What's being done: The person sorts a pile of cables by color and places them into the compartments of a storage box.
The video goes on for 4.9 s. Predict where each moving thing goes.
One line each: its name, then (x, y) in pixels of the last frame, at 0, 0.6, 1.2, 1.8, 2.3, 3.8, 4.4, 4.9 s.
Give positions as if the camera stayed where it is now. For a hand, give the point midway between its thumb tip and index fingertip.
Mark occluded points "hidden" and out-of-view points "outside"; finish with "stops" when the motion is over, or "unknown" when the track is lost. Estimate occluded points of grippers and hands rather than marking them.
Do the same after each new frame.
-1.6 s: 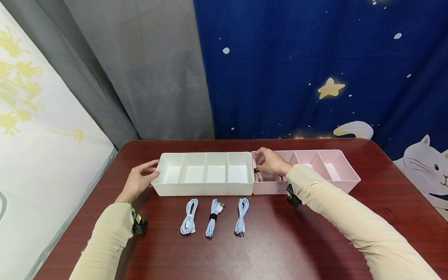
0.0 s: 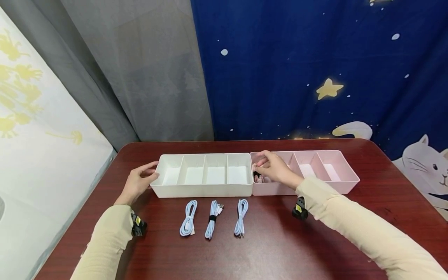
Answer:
right hand: (253, 163) (255, 167) (250, 180) (246, 198) (244, 206) (241, 208) stops

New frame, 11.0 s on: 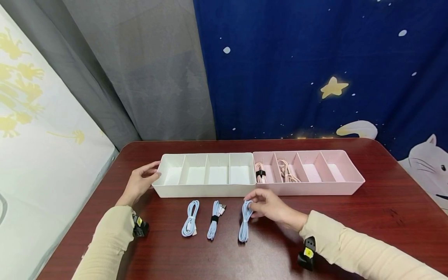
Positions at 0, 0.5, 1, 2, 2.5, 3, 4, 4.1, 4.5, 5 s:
coiled light blue cable: (245, 222) (246, 219) (246, 215) (244, 197) (242, 186) (240, 175) (238, 165) stops
right hand: (243, 205) (244, 202) (242, 198) (241, 179) (238, 169) (236, 158) (233, 149) stops

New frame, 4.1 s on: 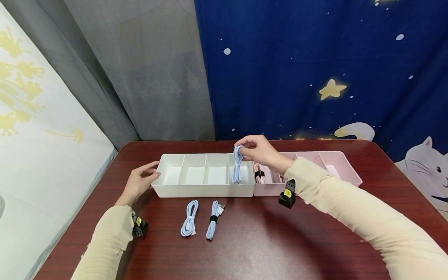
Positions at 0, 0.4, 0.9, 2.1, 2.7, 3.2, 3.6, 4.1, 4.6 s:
right hand: (233, 149) (233, 148) (233, 149) (234, 152) (232, 157) (230, 158) (230, 162) stops

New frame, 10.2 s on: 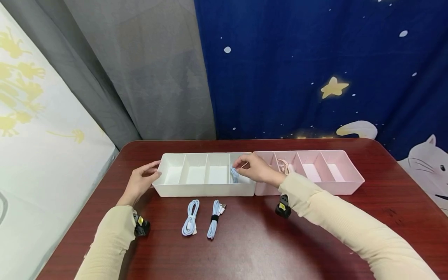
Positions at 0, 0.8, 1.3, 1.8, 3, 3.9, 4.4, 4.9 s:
right hand: (232, 170) (226, 177) (221, 185) (218, 194) (214, 203) (212, 206) (209, 208) (209, 208)

